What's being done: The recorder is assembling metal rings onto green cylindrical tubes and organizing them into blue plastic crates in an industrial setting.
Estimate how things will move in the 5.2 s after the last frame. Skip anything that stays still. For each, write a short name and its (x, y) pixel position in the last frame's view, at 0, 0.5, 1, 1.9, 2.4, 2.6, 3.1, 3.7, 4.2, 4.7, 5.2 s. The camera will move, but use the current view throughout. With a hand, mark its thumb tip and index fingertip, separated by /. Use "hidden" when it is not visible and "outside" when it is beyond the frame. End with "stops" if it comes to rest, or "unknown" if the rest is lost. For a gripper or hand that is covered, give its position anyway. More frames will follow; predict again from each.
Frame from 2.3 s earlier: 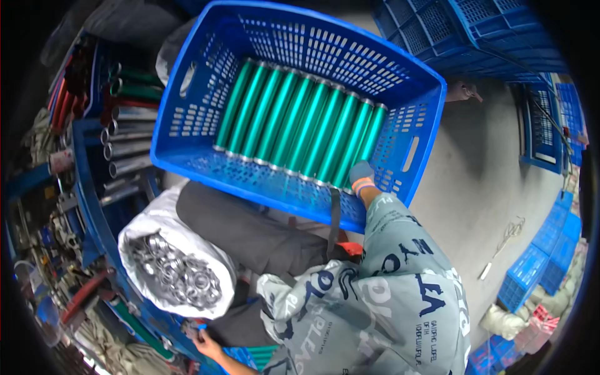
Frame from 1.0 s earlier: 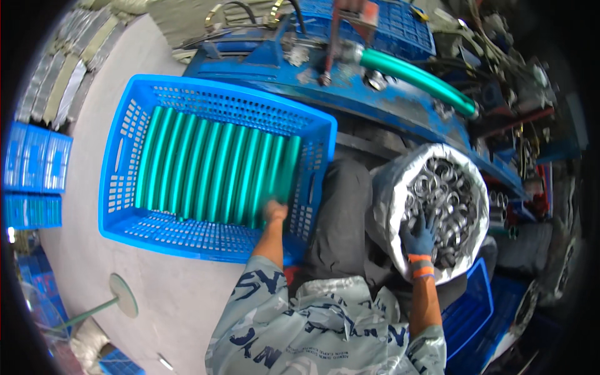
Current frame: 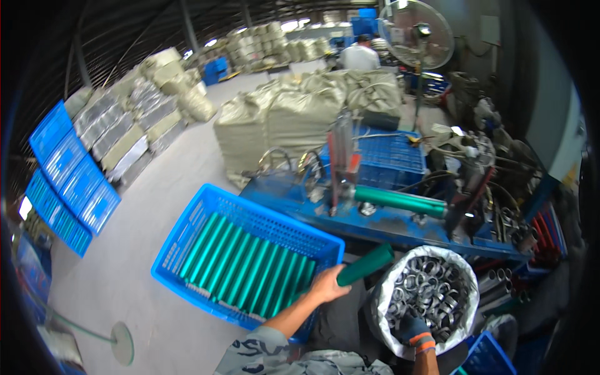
green tube: (352, 273) (353, 283) (359, 281) (387, 307) (391, 308) (391, 309) (385, 310) (384, 310) (383, 309) (375, 293) (380, 297)
silver metal ring: hidden hidden (438, 319) (432, 315) (435, 313) (436, 316) (433, 319) (432, 318) (429, 318) (317, 230) (311, 260)
silver metal ring: hidden hidden hidden (436, 337) (440, 334) (439, 338) (437, 338) (437, 338) (433, 339) (428, 319) (426, 318)
left hand: (350, 288)/(347, 270) (355, 291)/(353, 276) (350, 292)/(348, 273) (367, 314)/(380, 298) (370, 313)/(385, 297) (372, 314)/(386, 298) (369, 315)/(383, 301) (369, 316)/(385, 300) (368, 313)/(383, 300) (357, 279)/(361, 276) (357, 288)/(367, 285)
right hand: (393, 327)/(404, 314) (396, 328)/(404, 323) (441, 315)/(431, 301) (425, 329)/(437, 304) (430, 328)/(440, 303) (428, 333)/(441, 303) (425, 333)/(437, 307) (426, 332)/(437, 305) (424, 330)/(438, 304) (437, 326)/(424, 318) (420, 329)/(433, 306)

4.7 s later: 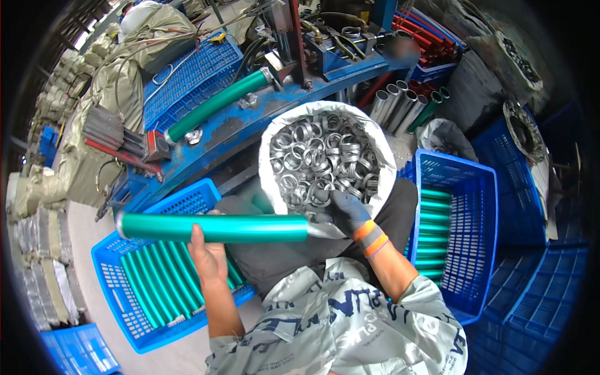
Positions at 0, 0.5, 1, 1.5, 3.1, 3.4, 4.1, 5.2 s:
green tube with metal end rings: (217, 103) (217, 103) (217, 103) (206, 105) (450, 141) (478, 211) (431, 201) hidden
green tube: (214, 228) (228, 225) (218, 214) (192, 220) (219, 104) (190, 105) (215, 105) (215, 105)
silver metal ring: (120, 225) (145, 251) (151, 247) (148, 261) (167, 137) (145, 145) hidden (166, 141)
silver metal ring: (321, 194) (312, 197) (283, 179) (230, 172) (268, 71) hidden hidden hidden
left hand: (195, 227)/(202, 215) (205, 233)/(218, 217) (194, 225)/(208, 210) (177, 236)/(189, 220) (212, 99)/(218, 104) (186, 105)/(198, 107) (217, 192)/(217, 192) (171, 287)/(164, 290)
right hand: (337, 194)/(318, 195) (313, 216)/(311, 178) (301, 186)/(294, 159) (235, 93)/(227, 74) (426, 192)/(432, 175) (447, 221)/(451, 221) (419, 192)/(411, 204) (328, 181)/(334, 155)

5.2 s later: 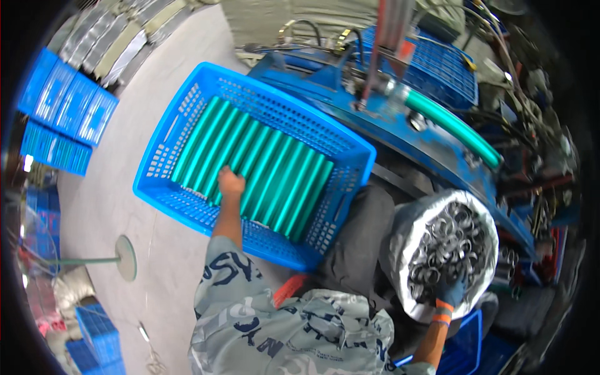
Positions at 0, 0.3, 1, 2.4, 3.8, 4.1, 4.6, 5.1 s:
green tube: hidden (193, 139) (192, 144) (474, 242) (428, 287) (451, 282) (426, 258) (436, 263)
green tube: hidden (205, 142) (211, 146) (445, 235) stops
silver metal ring: hidden hidden hidden (467, 303) (462, 303) (476, 282) (372, 176) (359, 203)
left hand: (234, 175)/(223, 169) (196, 173)/(181, 165) (216, 184)/(191, 165) (458, 268)/(475, 244) (412, 287)/(435, 275) (416, 286)/(439, 262) (408, 228)/(414, 223) (417, 244)/(420, 230)
right hand: (442, 271)/(464, 263) (449, 271)/(467, 261) (447, 271)/(461, 265) (479, 316)/(474, 293) (464, 304)/(476, 279) (478, 272)/(484, 266) (481, 301)/(477, 285) (464, 302)/(476, 284)

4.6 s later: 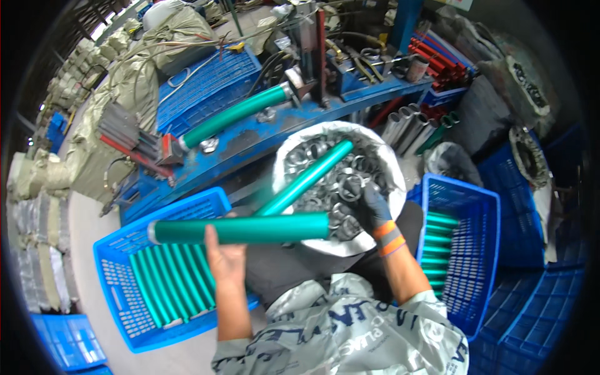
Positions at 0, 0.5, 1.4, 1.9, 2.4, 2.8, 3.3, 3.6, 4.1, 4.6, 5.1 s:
green tube: (234, 113) (234, 113) (228, 116) (235, 75) (468, 167) (466, 170) (442, 156) (502, 214) (439, 256) (428, 244) hidden
green tube: (240, 230) (251, 225) (200, 211) (211, 199) (233, 111) (236, 112) (231, 115) (245, 111) (237, 110) stops
green tube: (305, 180) (305, 180) (305, 180) (305, 180) (305, 180) (305, 180) (305, 180) (305, 180) (305, 180) (316, 169) (281, 174)
silver metal ring: (183, 142) (183, 142) (182, 142) (174, 52) (513, 100) (507, 98) (466, 82) (479, 187) (470, 254) hidden hidden
silver metal ring: (287, 91) (287, 91) (283, 87) (338, 147) (402, 233) (399, 237) (390, 238) (399, 248) (405, 255) hidden hidden
silver metal ring: (153, 232) (164, 248) (152, 261) (155, 240) (179, 145) (183, 142) (179, 148) hidden hidden hidden (184, 141)
silver metal ring: (351, 187) (338, 200) (253, 160) (270, 158) (288, 83) (292, 87) (286, 89) hidden hidden hidden (290, 89)
left hand: (208, 228)/(221, 218) (228, 229)/(235, 215) (182, 231)/(191, 218) (197, 210)/(202, 201) (225, 107)/(230, 110) (233, 112)/(236, 112) (229, 109)/(234, 117) (224, 107)/(231, 109) (265, 147)/(258, 145) (326, 197)/(319, 176) (285, 204)/(273, 178)
right hand: (369, 188)/(354, 182) (341, 211)/(339, 187) (253, 109)/(253, 91) (276, 105)/(274, 76) (426, 215)/(432, 186) (430, 214)/(433, 190) (413, 210)/(415, 192) (455, 224)/(466, 217) (433, 249)/(427, 261) (420, 236)/(420, 243) (400, 184)/(399, 176)

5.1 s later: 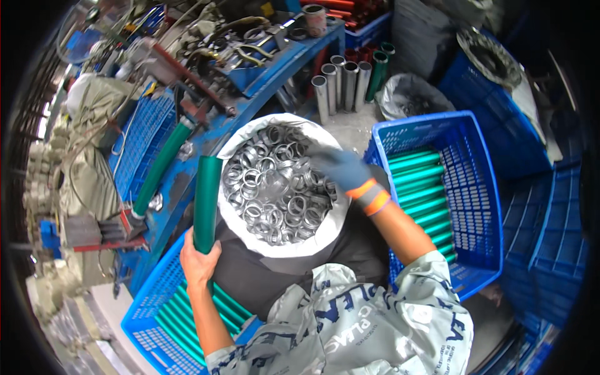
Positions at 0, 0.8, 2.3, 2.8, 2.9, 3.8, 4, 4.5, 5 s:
green tube: (159, 167) (159, 167) (159, 167) (159, 167) (159, 167) (159, 167) (159, 167) (153, 172) (129, 192)
green tube: (205, 216) (228, 280) (220, 281) (188, 286) (196, 273) (191, 276) (190, 268) (165, 268) (168, 270)
silver metal ring: (137, 215) (137, 215) (137, 215) (137, 215) (137, 215) (137, 215) (137, 215) (136, 215) (96, 230)
silver metal ring: (187, 123) (187, 123) (187, 123) (187, 123) (187, 123) (187, 123) (187, 123) (202, 140) (227, 169)
silver metal ring: hidden (250, 240) (239, 238) (126, 293) (142, 300) (146, 315) (148, 308) (150, 313) (150, 314)
silver metal ring: hidden hidden hidden (252, 208) (254, 216) (232, 237) (220, 230) (157, 228) (167, 232)
left hand: (217, 244)/(197, 227) (219, 299)/(209, 278) (228, 305)/(211, 281) (167, 296)/(173, 275) (174, 287)/(181, 267) (182, 285)/(186, 266) (183, 278)/(182, 262) (161, 284)/(163, 268) (169, 275)/(172, 263)
right hand: (321, 166)/(319, 155) (270, 241)/(256, 221) (297, 174)/(301, 168) (280, 201)/(264, 198) (278, 210)/(263, 203) (252, 238)/(242, 205) (243, 233)/(231, 202) (150, 170)/(146, 152) (147, 178)/(130, 160)

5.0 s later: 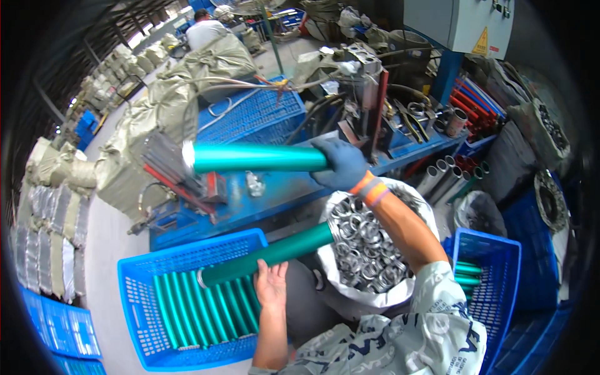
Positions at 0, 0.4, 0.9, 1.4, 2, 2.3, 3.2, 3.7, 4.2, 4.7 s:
green tube: (267, 157) (504, 182) (491, 211) (503, 286) (477, 265) (475, 260) hidden hidden hidden hidden
green tube: (269, 255) (289, 161) (292, 160) (271, 160) (294, 159) stops
silver metal ring: (188, 157) (553, 106) (524, 135) (543, 266) (506, 268) hidden hidden hidden hidden hidden
silver metal ring: (414, 228) (429, 258) (433, 282) (445, 269) (452, 261) (451, 255) hidden hidden hidden hidden
silver metal ring: (202, 277) (224, 186) (233, 181) (217, 183) (243, 181) stops
silver metal ring: (335, 231) (351, 139) (351, 142) hidden hidden hidden (346, 149) hidden hidden hidden
left hand: (263, 259)/(270, 250) (290, 155)/(292, 156) (292, 157)/(296, 163) (296, 167)/(307, 173) (299, 206)/(298, 207) (296, 218)/(291, 218) (270, 315)/(260, 316) (230, 307)/(220, 305) (189, 321)/(167, 323) (191, 324)/(172, 324)
right hand: (324, 168)/(322, 141) (459, 247)/(460, 216) (457, 265)/(459, 243) (479, 304)/(485, 303) (461, 268)/(456, 275) (456, 269)/(463, 259) (408, 263)/(410, 243) (388, 262)/(393, 246) (391, 253)/(396, 245) (391, 254)/(395, 246)

